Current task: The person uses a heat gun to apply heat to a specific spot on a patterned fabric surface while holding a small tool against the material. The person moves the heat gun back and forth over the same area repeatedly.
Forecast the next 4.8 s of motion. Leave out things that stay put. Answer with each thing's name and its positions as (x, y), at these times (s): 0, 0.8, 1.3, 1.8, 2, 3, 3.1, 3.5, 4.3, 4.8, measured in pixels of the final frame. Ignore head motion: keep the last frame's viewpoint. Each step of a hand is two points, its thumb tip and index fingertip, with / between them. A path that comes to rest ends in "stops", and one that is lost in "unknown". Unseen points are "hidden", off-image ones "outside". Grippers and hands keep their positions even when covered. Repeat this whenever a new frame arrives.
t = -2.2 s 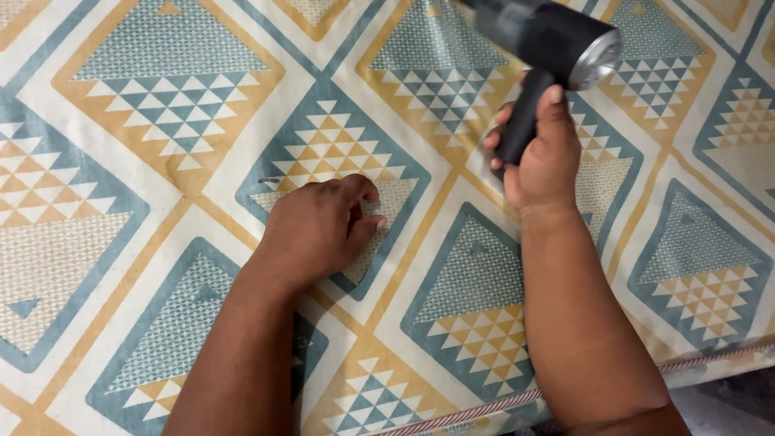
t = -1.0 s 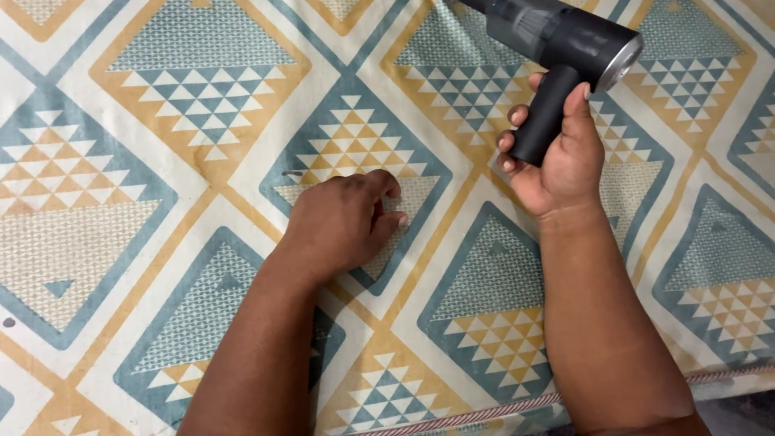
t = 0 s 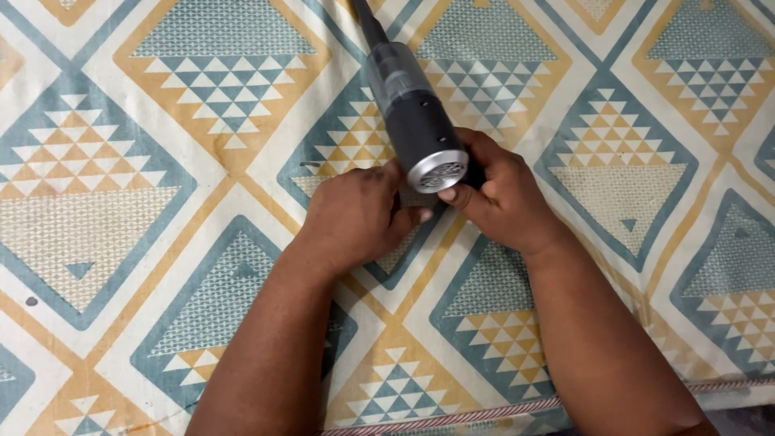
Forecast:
black handheld vacuum (heat-gun shaped): (418, 121) (96, 64) outside (121, 12) (157, 15) (293, 23) (302, 16) (385, 17) outside (417, 4)
left hand: (425, 217)/(397, 189) (198, 88)/(193, 79) (20, 92)/(73, 73) (133, 58)/(162, 42) (166, 56)/(200, 50) (324, 88)/(301, 53) (334, 91)/(301, 47) (371, 134)/(344, 62) (409, 145)/(394, 92) (401, 150)/(389, 98)
right hand: (437, 190)/(444, 139) (447, 179)/(444, 149) (438, 187)/(433, 163) (434, 190)/(429, 167) (432, 191)/(428, 169) (430, 192)/(427, 168) (435, 188)/(431, 163) (382, 88)/(376, 78) outside outside

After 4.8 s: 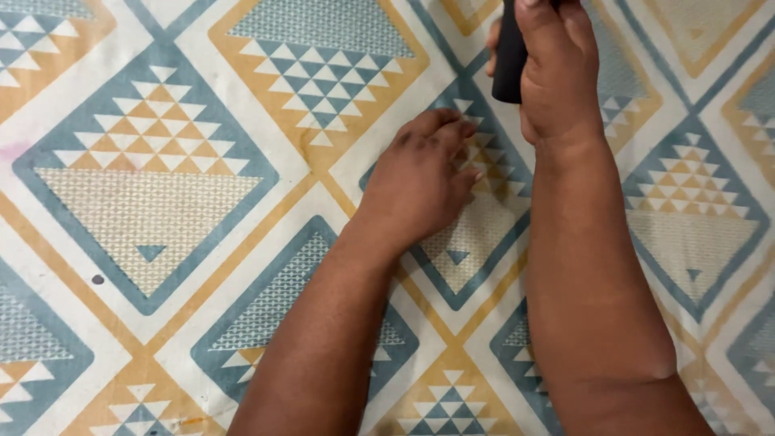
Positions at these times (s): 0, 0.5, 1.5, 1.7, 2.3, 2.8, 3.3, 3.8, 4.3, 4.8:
black handheld vacuum (heat-gun shaped): (512, 42) (664, 21) (535, 28) (607, 20) (707, 24) (677, 17) (698, 18) (754, 39) outside outside
left hand: (474, 176)/(468, 126) (468, 182)/(462, 140) (461, 184)/(456, 142) (460, 183)/(454, 142) (465, 186)/(461, 145) (468, 185)/(461, 142) (464, 188)/(459, 146) (455, 188)/(453, 148) (444, 182)/(438, 142) (446, 183)/(441, 142)
right hand: outside (667, 47)/(642, 38) (529, 54)/(560, 17) (600, 24)/(605, 8) outside outside outside (766, 91)/(726, 87) outside/(774, 74) outside/(741, 72)

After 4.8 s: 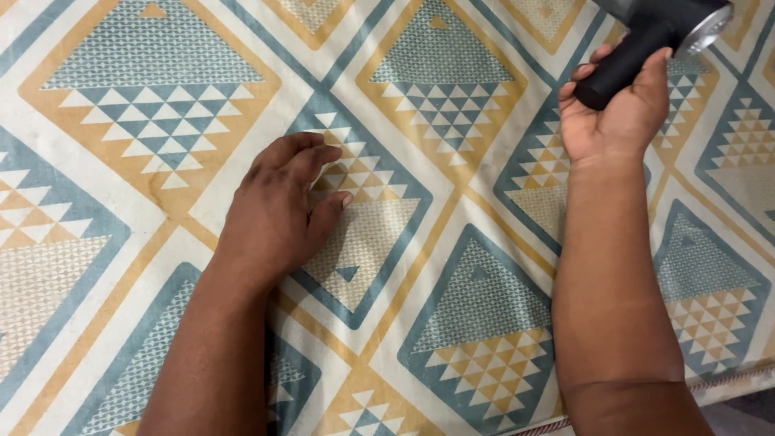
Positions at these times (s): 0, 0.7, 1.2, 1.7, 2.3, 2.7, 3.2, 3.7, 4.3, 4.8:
black handheld vacuum (heat-gun shaped): (654, 27) (525, 28) (449, 60) (501, 35) (608, 25) (653, 27) (587, 26) (490, 31) (409, 86) (321, 28)
left hand: (340, 196)/(330, 151) (343, 195)/(334, 150) (346, 195)/(339, 148) (343, 196)/(334, 152) (337, 198)/(328, 150) (337, 198)/(328, 151) (338, 199)/(330, 152) (344, 197)/(339, 150) (410, 226)/(388, 164) (331, 129)/(295, 105)
right hand: (672, 49)/(623, 48) (551, 61)/(504, 54) (504, 120)/(450, 103) (546, 73)/(502, 73) (628, 40)/(586, 36) (632, 42)/(621, 38) (603, 51)/(556, 34) (527, 86)/(486, 57) (425, 149)/(414, 127) (364, 142)/(361, 111)

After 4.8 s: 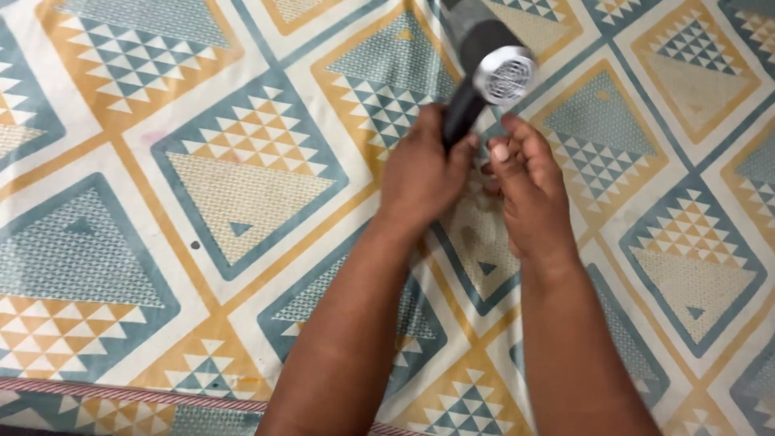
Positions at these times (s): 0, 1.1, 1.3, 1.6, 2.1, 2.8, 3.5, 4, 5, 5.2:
black handheld vacuum (heat-gun shaped): (487, 61) (102, 14) outside outside outside outside outside (99, 23) (253, 31) (295, 37)
left hand: (472, 138)/(445, 116) (174, 66)/(151, 58) (66, 52)/(67, 47) (7, 85)/(28, 83) outside outside outside (112, 5)/outside (271, 31)/(258, 7) (313, 49)/(292, 14)
right hand: (500, 152)/(496, 129) (451, 181)/(450, 172) (452, 183)/(452, 172) (454, 184)/(453, 174) (455, 187)/(454, 175) (455, 189)/(453, 178) (452, 190)/(451, 177) (448, 191)/(449, 178) (435, 198)/(437, 179) (434, 197)/(436, 178)

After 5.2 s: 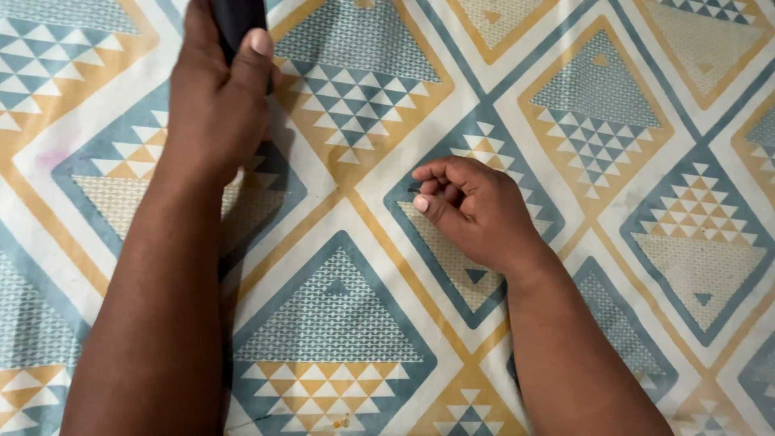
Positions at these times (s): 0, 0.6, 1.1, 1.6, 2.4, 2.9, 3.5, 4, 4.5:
black handheld vacuum (heat-gun shaped): (237, 22) (424, 44) (428, 66) (363, 62) (54, 5) (197, 32) (331, 38) (471, 81) (552, 51)
left hand: (261, 37)/outside (392, 128)/(370, 78) (392, 149)/(364, 87) (317, 134)/(293, 76) (129, 79)/(70, 52) (240, 85)/(194, 50) (360, 117)/(316, 77) (446, 191)/(414, 112) (450, 194)/(401, 109)
right hand: (418, 202)/(419, 179) (413, 207)/(418, 181) (409, 191)/(413, 170) (417, 195)/(419, 177) (418, 198)/(420, 178) (415, 199)/(418, 179) (420, 185)/(419, 166) (449, 170)/(426, 147) (536, 119)/(509, 117)

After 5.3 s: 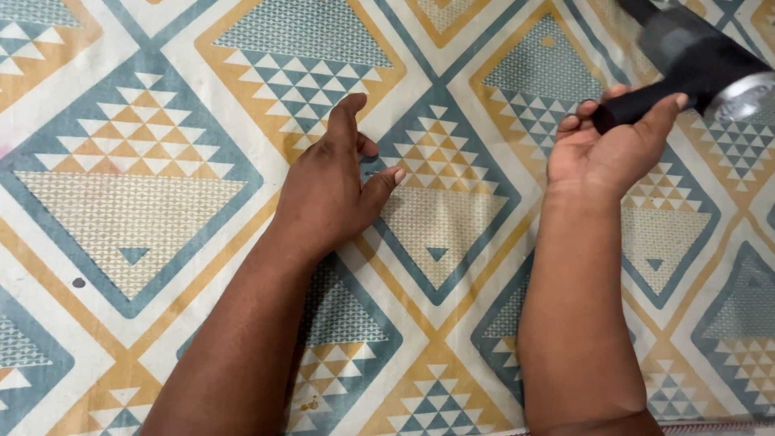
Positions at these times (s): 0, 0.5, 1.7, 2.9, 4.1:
black handheld vacuum (heat-gun shaped): (700, 70) (633, 47) (475, 37) (549, 29) (591, 31)
left hand: (396, 174)/(355, 97) (397, 175)/(356, 100) (401, 177)/(373, 119) (401, 185)/(384, 158) (402, 187)/(386, 159)
right hand: (689, 104)/(631, 98) (639, 76)/(583, 80) (475, 110)/(440, 105) (548, 71)/(525, 70) (578, 62)/(557, 70)

